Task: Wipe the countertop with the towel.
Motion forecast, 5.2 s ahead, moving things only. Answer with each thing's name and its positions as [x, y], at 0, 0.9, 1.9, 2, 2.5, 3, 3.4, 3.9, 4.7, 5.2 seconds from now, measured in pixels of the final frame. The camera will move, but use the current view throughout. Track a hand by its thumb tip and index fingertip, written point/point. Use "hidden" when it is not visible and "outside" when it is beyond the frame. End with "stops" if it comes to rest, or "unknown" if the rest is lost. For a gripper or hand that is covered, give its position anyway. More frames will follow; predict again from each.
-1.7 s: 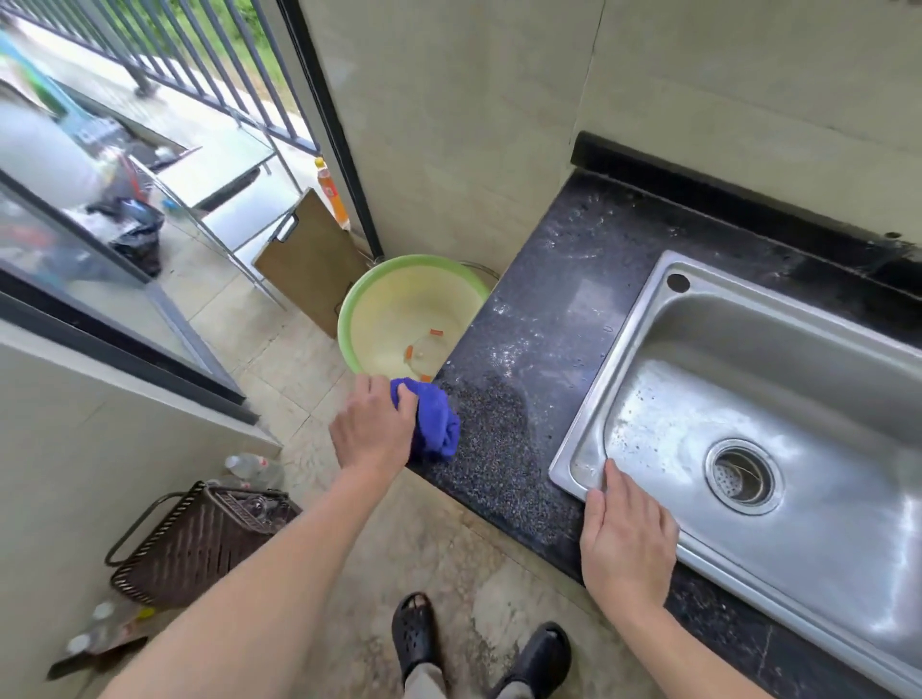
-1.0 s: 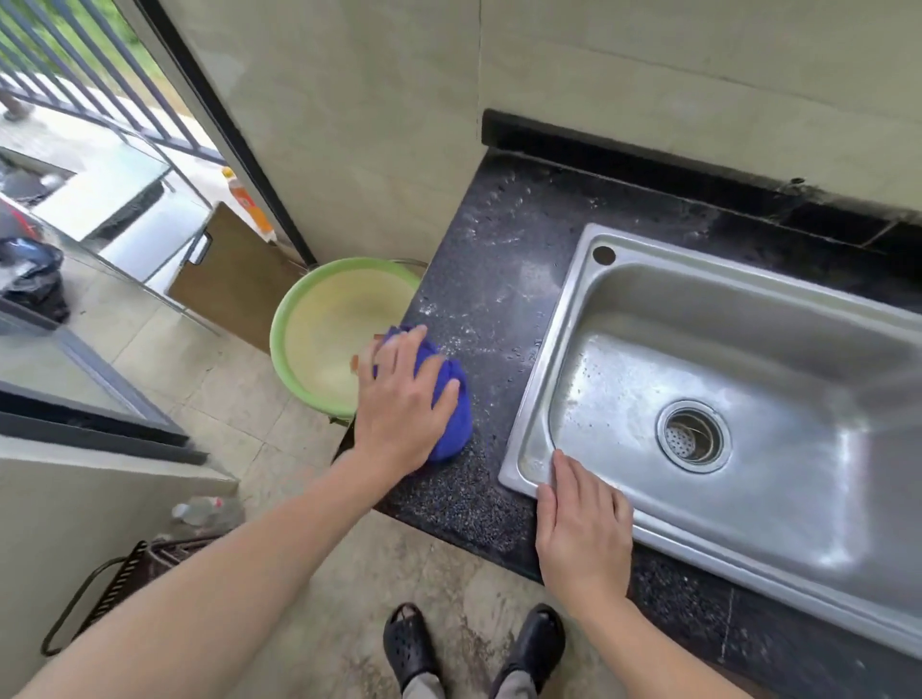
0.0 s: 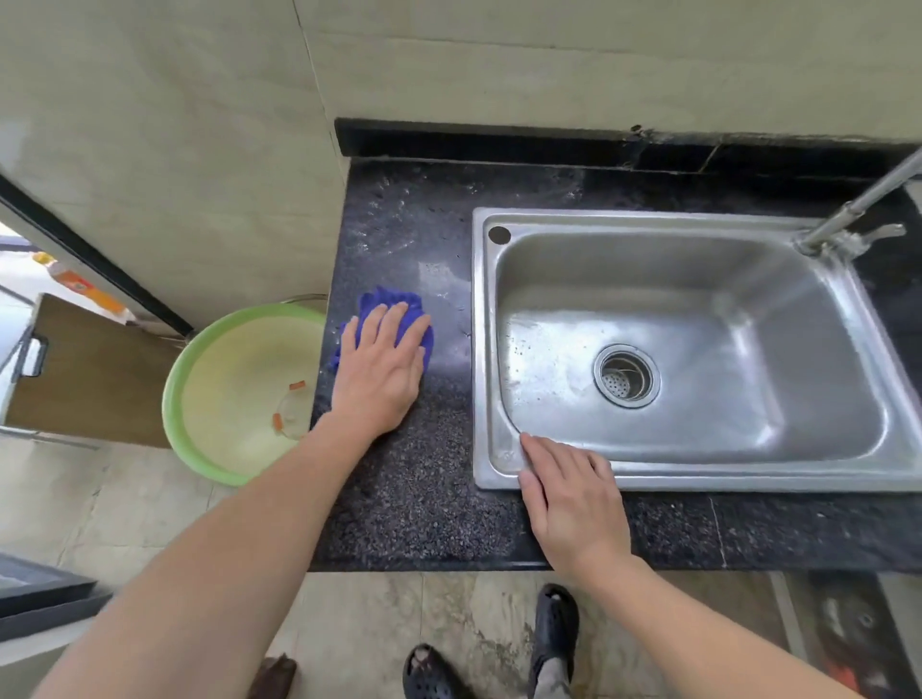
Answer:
blue towel: [386, 329] [305, 304] [461, 285] [456, 251] [454, 255] [346, 288] [381, 240] [379, 247] [347, 173] [354, 124]
left hand: [416, 355]/[414, 328] [299, 284]/[283, 293] [462, 253]/[442, 264] [451, 220]/[431, 232] [477, 256]/[470, 248] [349, 279]/[333, 284] [403, 237]/[397, 225] [401, 243]/[400, 226] [330, 271]/[335, 299] [335, 271]/[336, 293]
right hand: [527, 472]/[528, 442] [458, 410]/[458, 376] [490, 394]/[497, 355] [490, 394]/[494, 361] [500, 413]/[493, 370] [494, 401]/[488, 356] [451, 323]/[448, 303] [450, 312]/[443, 297] [347, 191]/[349, 172] [366, 166]/[355, 150]

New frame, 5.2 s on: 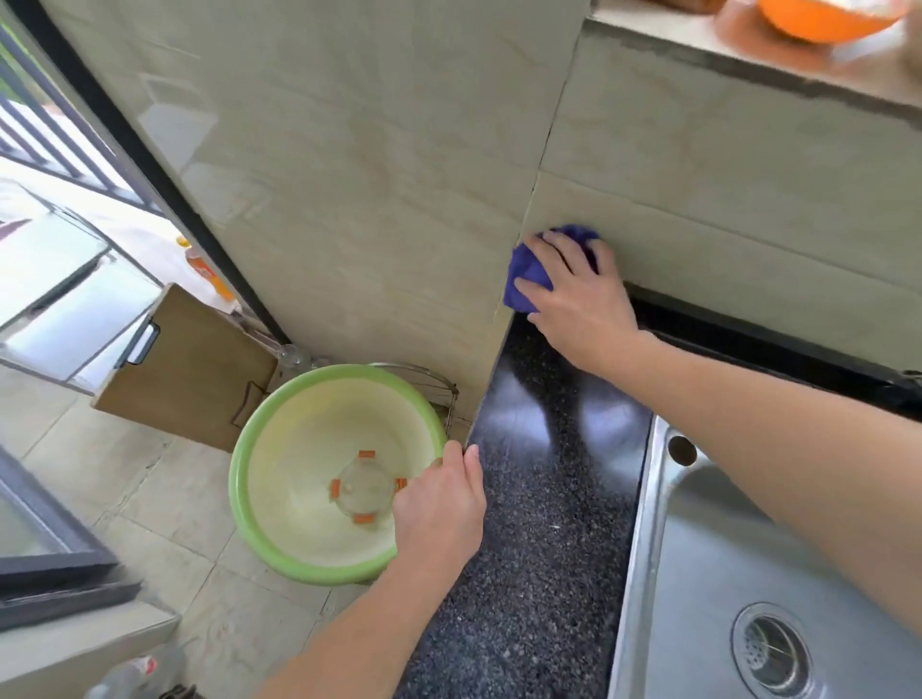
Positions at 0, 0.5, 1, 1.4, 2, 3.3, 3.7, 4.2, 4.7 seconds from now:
blue towel: [547, 267] [730, 340] [696, 347] [695, 408] [781, 441] [818, 366] outside [825, 411] [800, 416]
left hand: [473, 446]/[461, 456] [538, 424]/[499, 391] [545, 427]/[501, 398] [541, 428]/[495, 398] [541, 429]/[495, 399] [683, 457]/[614, 408] stops
right hand: [543, 315]/[536, 293] [752, 367]/[722, 354] [709, 365]/[682, 344] [702, 444]/[683, 423] [776, 475]/[768, 441] [831, 396]/[813, 370] outside [829, 428]/[816, 409] [802, 437]/[785, 432]

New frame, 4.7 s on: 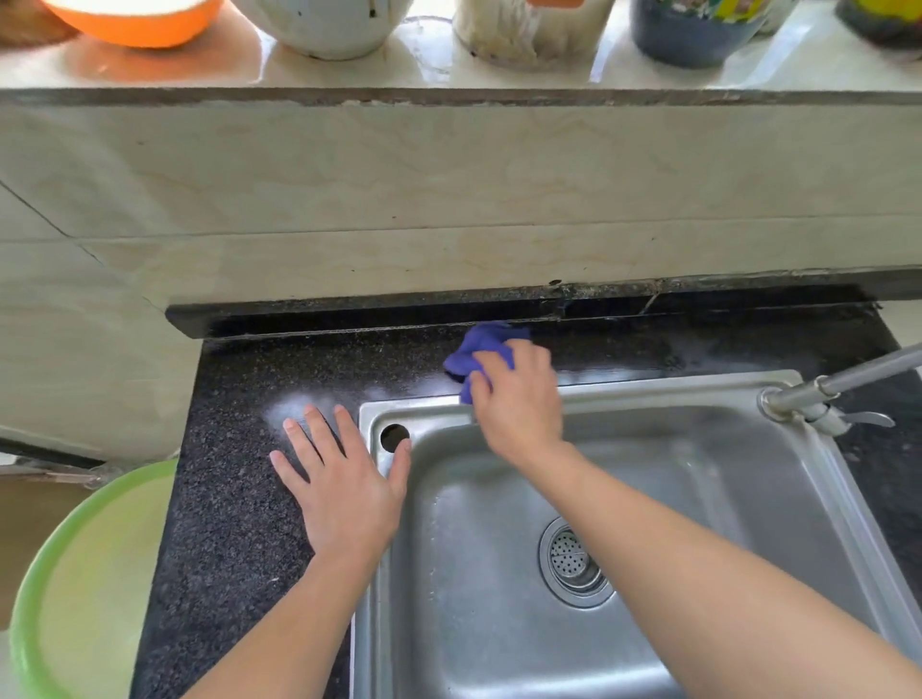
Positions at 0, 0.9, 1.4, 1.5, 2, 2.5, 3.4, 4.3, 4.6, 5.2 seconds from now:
blue towel: [487, 356] [632, 345] [763, 350] [722, 355] [743, 348] [789, 275] [602, 334] [535, 386] [429, 402] [396, 543]
left hand: [399, 446]/[333, 424] [642, 374]/[618, 343] [746, 383]/[755, 360] [707, 383]/[716, 361] [752, 374]/[716, 357] [775, 303]/[792, 284] [593, 359]/[582, 335] [549, 410]/[533, 379] [453, 422]/[415, 403] [388, 570]/[358, 593]
right hand: [488, 376]/[488, 373] [889, 438]/[881, 424] [849, 408]/[839, 392] [850, 409]/[840, 392] [850, 407]/[843, 391] [851, 403]/[846, 383] [840, 415]/[874, 382] [849, 415]/[858, 393] [856, 425]/[857, 400] [804, 558]/[864, 503]

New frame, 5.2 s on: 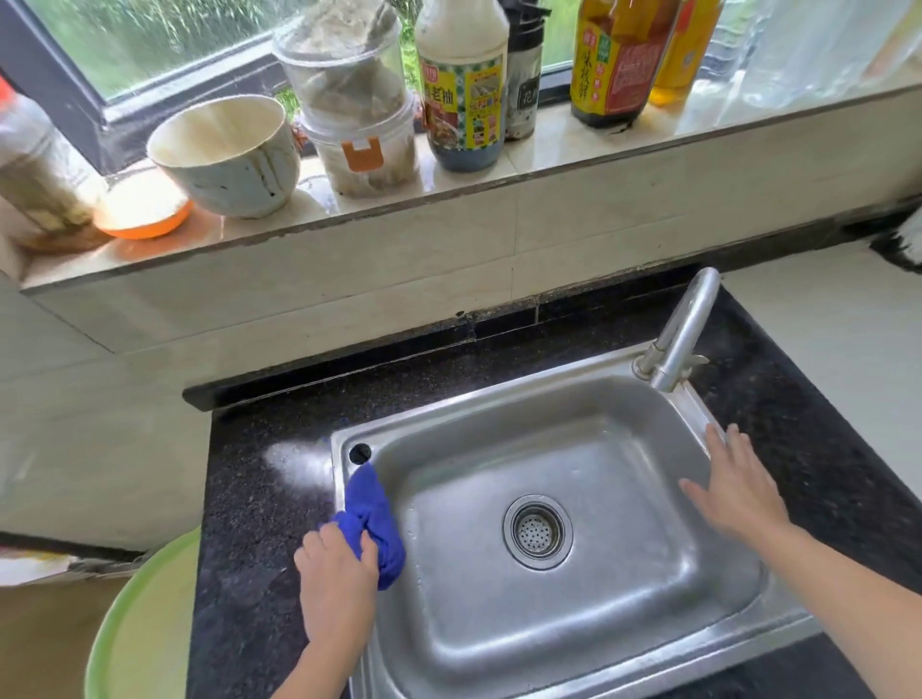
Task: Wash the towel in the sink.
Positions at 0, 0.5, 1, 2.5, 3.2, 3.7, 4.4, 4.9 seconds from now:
blue towel: [369, 526] [490, 652] [611, 544] [639, 458] [620, 472] [605, 464] [582, 458] [598, 467]
left hand: [363, 545]/[346, 569] [472, 629]/[461, 639] [583, 516]/[579, 543] [646, 448]/[623, 458] [607, 453]/[605, 443] [555, 429]/[567, 443] [546, 446]/[557, 442] [572, 446]/[593, 449]
right hand: [684, 476]/[718, 425] [709, 500]/[716, 430] [684, 378]/[689, 333] [629, 386]/[621, 413] [620, 436]/[612, 420] [632, 439]/[601, 424] [588, 433]/[592, 445] [585, 422]/[597, 453]

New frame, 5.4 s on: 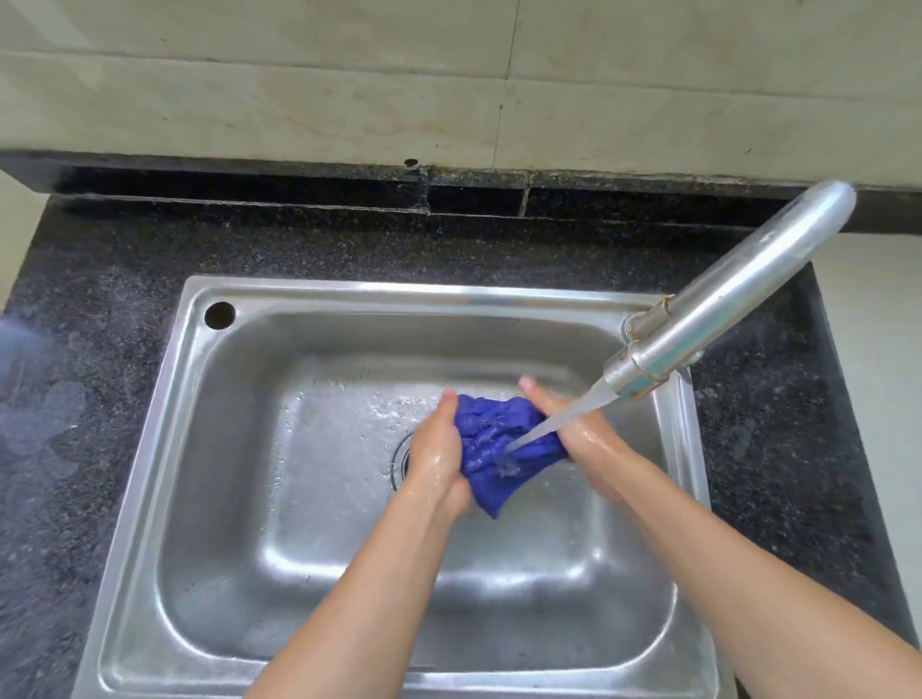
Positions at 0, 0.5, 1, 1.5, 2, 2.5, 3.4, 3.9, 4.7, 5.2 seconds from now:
blue towel: [500, 447] [514, 425] [506, 433] [498, 435] [502, 439] [515, 428] [492, 415] [520, 413] [510, 397] [491, 411]
left hand: [459, 392]/[491, 408] [511, 390]/[525, 406] [499, 422]/[498, 429] [473, 380]/[495, 398] [486, 382]/[505, 407] [515, 396]/[519, 416] [467, 367]/[514, 387] [498, 390]/[524, 404] [482, 359]/[480, 378] [417, 375]/[436, 386]
right hand: [513, 383]/[509, 419] [513, 399]/[519, 411] [510, 386]/[509, 376] [518, 395]/[512, 403] [495, 417]/[520, 459] [516, 367]/[518, 387] [481, 414]/[471, 409] [523, 369]/[516, 365] [528, 411]/[536, 408] [527, 388]/[530, 399]

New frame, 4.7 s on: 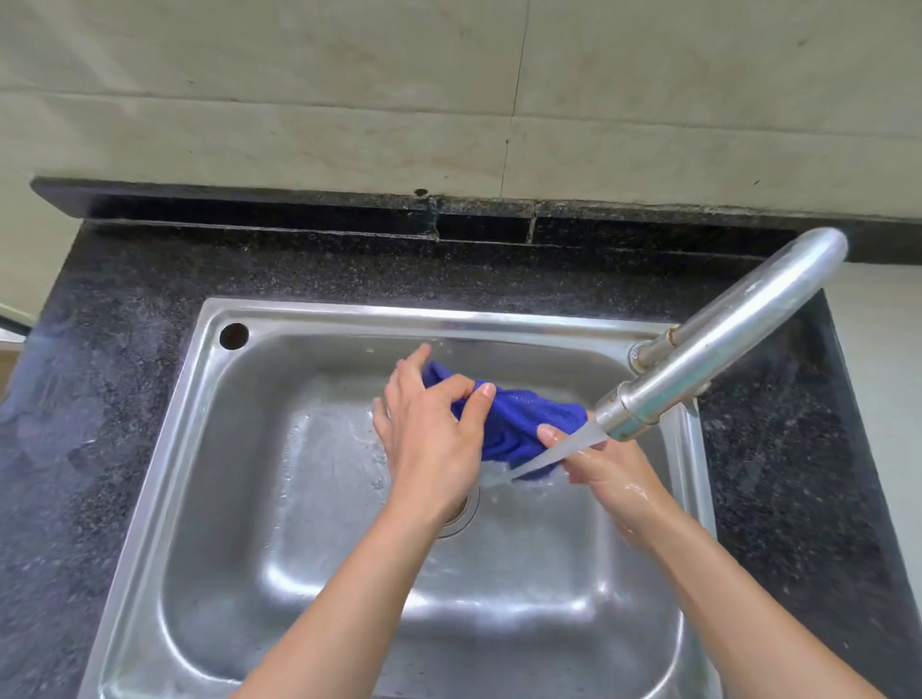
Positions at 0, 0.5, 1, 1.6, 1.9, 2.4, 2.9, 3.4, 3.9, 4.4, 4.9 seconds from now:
blue towel: [511, 424] [493, 436] [495, 426] [503, 456] [517, 451] [525, 471] [473, 457] [487, 450] [528, 468] [488, 465] [526, 477]
left hand: [485, 385]/[482, 404] [421, 398]/[440, 409] [466, 400]/[499, 419] [446, 432]/[435, 418] [486, 462]/[486, 458] [524, 425]/[523, 444] [471, 411]/[474, 429] [456, 414]/[448, 398] [510, 417]/[527, 433] [464, 401]/[479, 425] [502, 415]/[526, 452]
right hand: [529, 439]/[538, 435] [529, 415]/[533, 426] [488, 414]/[495, 455] [544, 443]/[533, 449] [566, 397]/[541, 405] [530, 382]/[528, 403] [475, 439]/[467, 423] [516, 452]/[513, 450] [531, 393]/[549, 415] [485, 444]/[499, 486] [530, 392]/[535, 419]

